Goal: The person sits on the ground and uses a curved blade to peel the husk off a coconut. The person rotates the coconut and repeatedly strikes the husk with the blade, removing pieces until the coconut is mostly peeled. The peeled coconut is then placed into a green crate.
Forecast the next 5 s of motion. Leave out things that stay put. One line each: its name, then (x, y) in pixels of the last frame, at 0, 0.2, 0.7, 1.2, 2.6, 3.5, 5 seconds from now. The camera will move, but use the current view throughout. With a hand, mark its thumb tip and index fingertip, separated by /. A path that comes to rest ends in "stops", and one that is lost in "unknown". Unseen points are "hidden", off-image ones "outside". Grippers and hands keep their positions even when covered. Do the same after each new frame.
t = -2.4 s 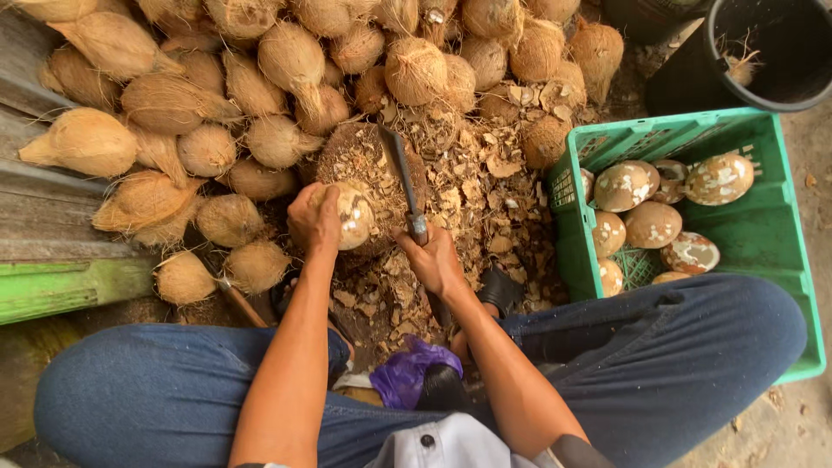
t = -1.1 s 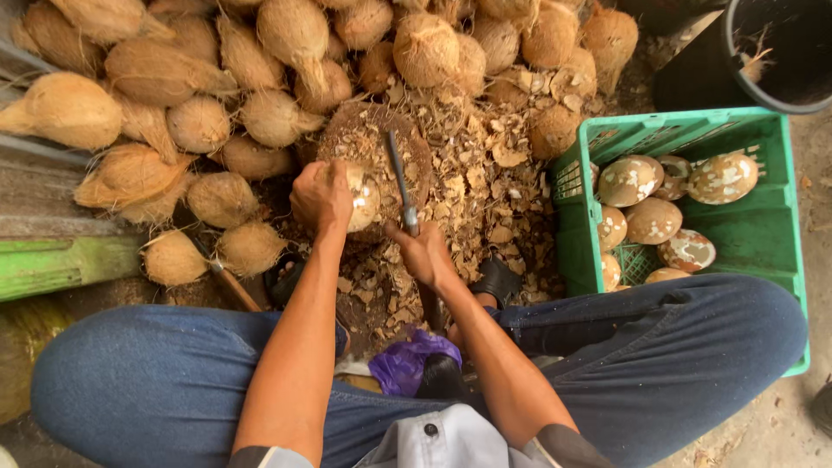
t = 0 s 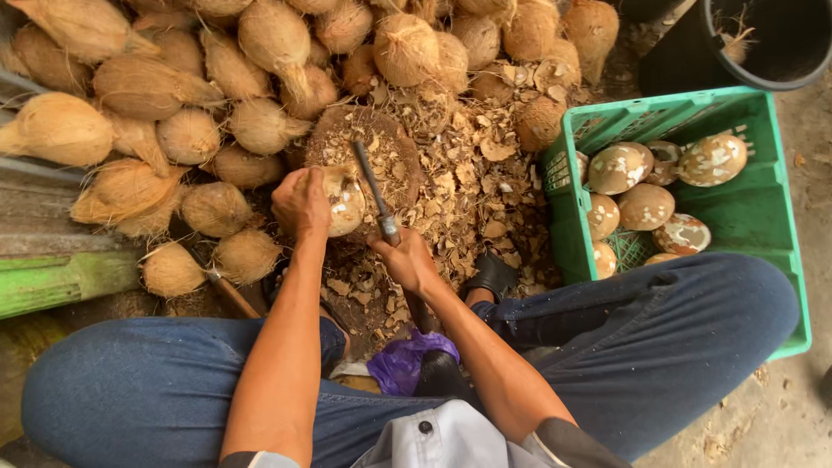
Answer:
curved blade with dark handle: (387, 222) (400, 210) (404, 210) (401, 213) (394, 222) (399, 212) (392, 228)
right hand: (374, 242)/(384, 251) (374, 223)/(388, 243) (376, 224)/(388, 244) (378, 230)/(388, 242) (380, 236)/(397, 255) (386, 228)/(398, 249) (374, 243)/(382, 259)

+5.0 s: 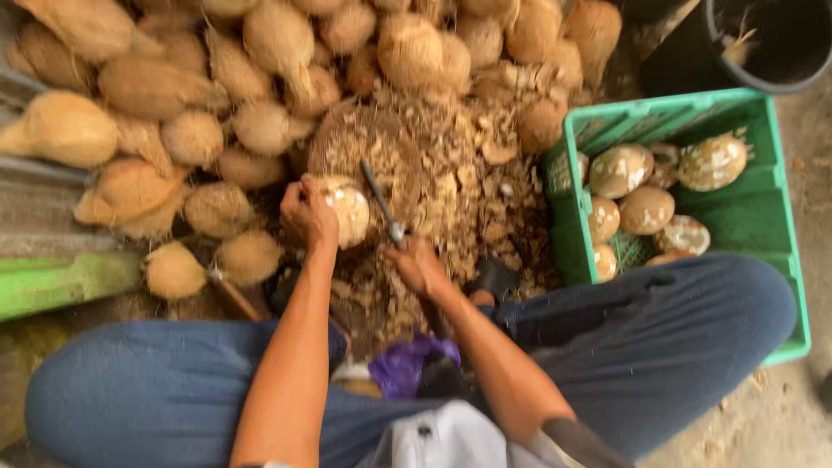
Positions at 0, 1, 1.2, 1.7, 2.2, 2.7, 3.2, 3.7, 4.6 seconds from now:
partly shelled coconut: (343, 212) (361, 201) (364, 203) (366, 205) (362, 205) (361, 207) (360, 206) (348, 214) (351, 209)
curved blade with dark handle: (394, 229) (411, 223) (416, 213) (409, 222) (407, 224) (405, 229) (405, 234) (409, 221) (400, 226)
left hand: (307, 172)/(318, 194) (334, 169)/(307, 190) (337, 167)/(311, 194) (346, 173)/(331, 195) (341, 173)/(332, 192) (346, 169)/(332, 195) (342, 172)/(330, 194) (343, 182)/(313, 192) (323, 172)/(325, 183)
right hand: (376, 244)/(384, 259) (403, 237)/(406, 244) (406, 226)/(412, 239) (399, 240)/(418, 252) (391, 236)/(407, 254) (392, 249)/(403, 260) (388, 254)/(401, 266) (395, 234)/(406, 241) (382, 236)/(399, 253)

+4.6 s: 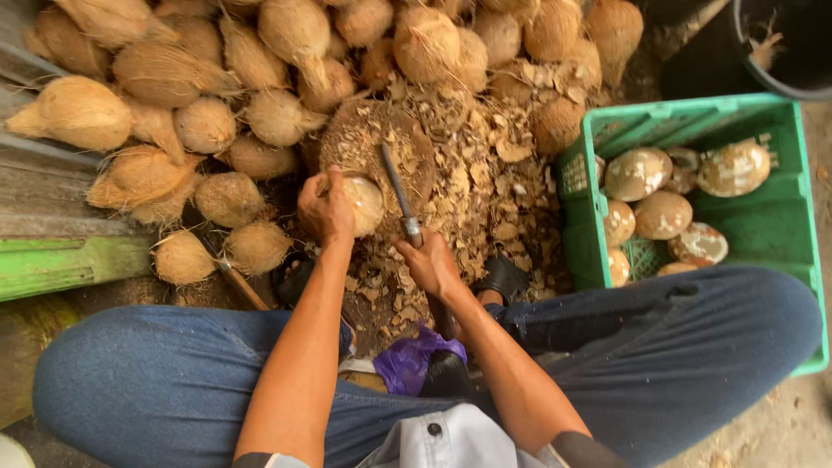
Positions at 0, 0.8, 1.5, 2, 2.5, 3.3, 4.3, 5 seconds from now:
curved blade with dark handle: (410, 224) (402, 231) (415, 220) (421, 211) (410, 224) (407, 220) (410, 206) (406, 215)
right hand: (391, 233)/(407, 251) (395, 246)/(397, 256) (400, 236)/(415, 250) (404, 232)/(415, 248) (400, 239)/(413, 251) (389, 230)/(398, 242) (393, 222)/(406, 234) (391, 225)/(390, 236)

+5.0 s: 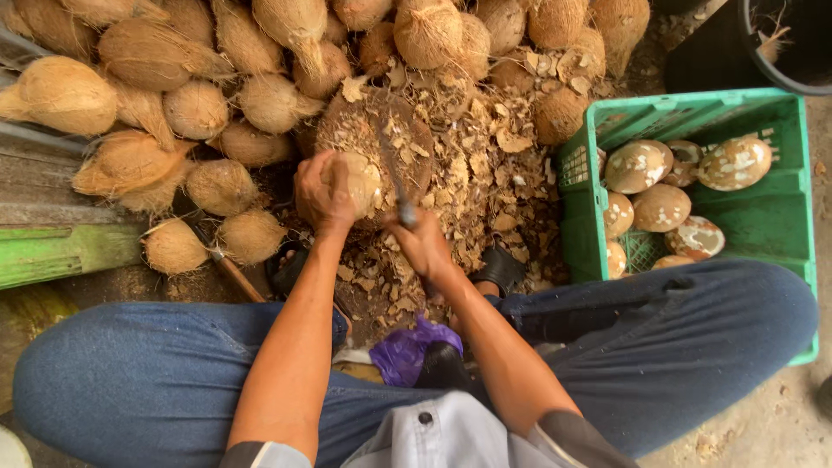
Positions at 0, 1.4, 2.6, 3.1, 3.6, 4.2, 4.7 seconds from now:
partly shelled coconut: (358, 185) (361, 189) (355, 191) (342, 196) (348, 197) (337, 200) (335, 193)
left hand: (337, 156)/(332, 156) (341, 153)/(346, 159) (330, 163)/(330, 168) (312, 160)/(319, 195) (316, 163)/(304, 192) (308, 170)/(321, 196) (329, 159)/(309, 183)
right hand: (388, 215)/(387, 227) (395, 223)/(402, 234) (387, 233)/(393, 247) (398, 221)/(407, 227) (380, 230)/(391, 244) (393, 219)/(401, 234) (389, 229)/(399, 241)

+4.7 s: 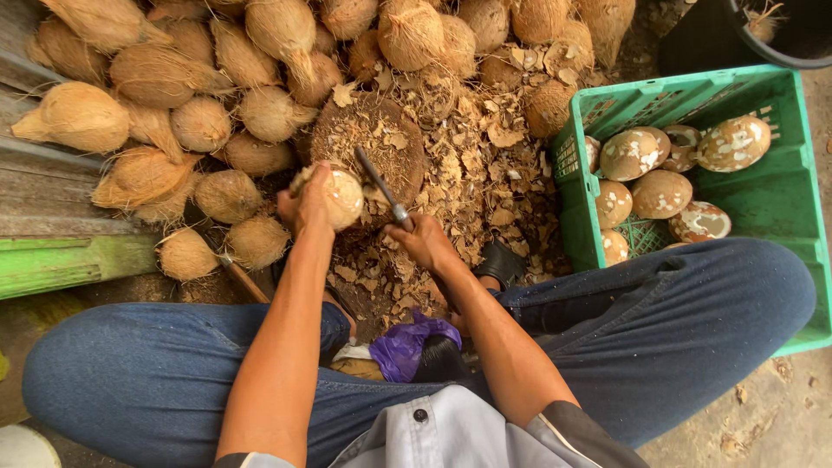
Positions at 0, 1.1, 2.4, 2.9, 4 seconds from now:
partly shelled coconut: (335, 196) (349, 188) (359, 187) stops
curved blade with dark handle: (399, 212) (423, 204) (396, 204) (413, 187) (396, 204)
left hand: (328, 164)/(311, 189) (323, 153)/(321, 164) (327, 150)/(335, 156) stops
right hand: (389, 229)/(399, 241) (405, 217)/(417, 226) (382, 213)/(393, 231) (396, 205)/(407, 221) (382, 216)/(400, 233)

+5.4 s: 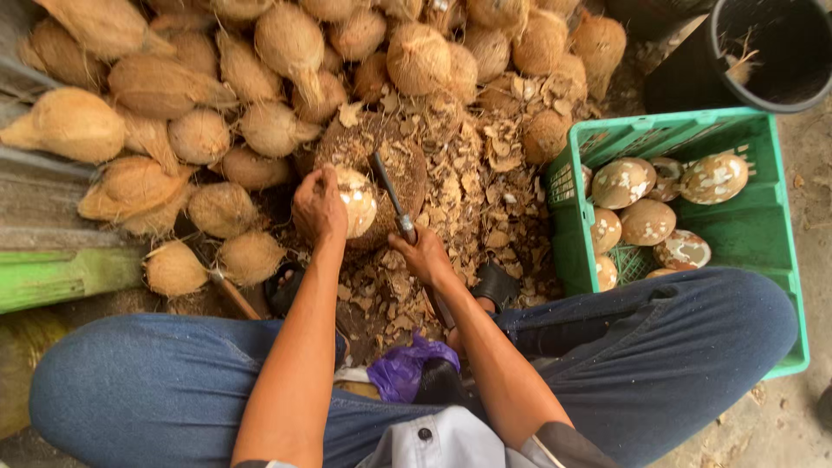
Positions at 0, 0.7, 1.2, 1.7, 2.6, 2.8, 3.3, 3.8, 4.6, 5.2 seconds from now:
curved blade with dark handle: (404, 224) (433, 193) (391, 227) (392, 224) (406, 222) (399, 232) (398, 230) (412, 214) (392, 236) (389, 238)
right hand: (389, 238)/(398, 232) (408, 213)/(413, 235) (383, 229)/(387, 247) (380, 233)/(392, 248) (390, 232)/(396, 249) (390, 242)/(390, 246) (377, 240)/(384, 256) (386, 229)/(395, 248) (374, 249)/(388, 264) (375, 253)/(382, 268)

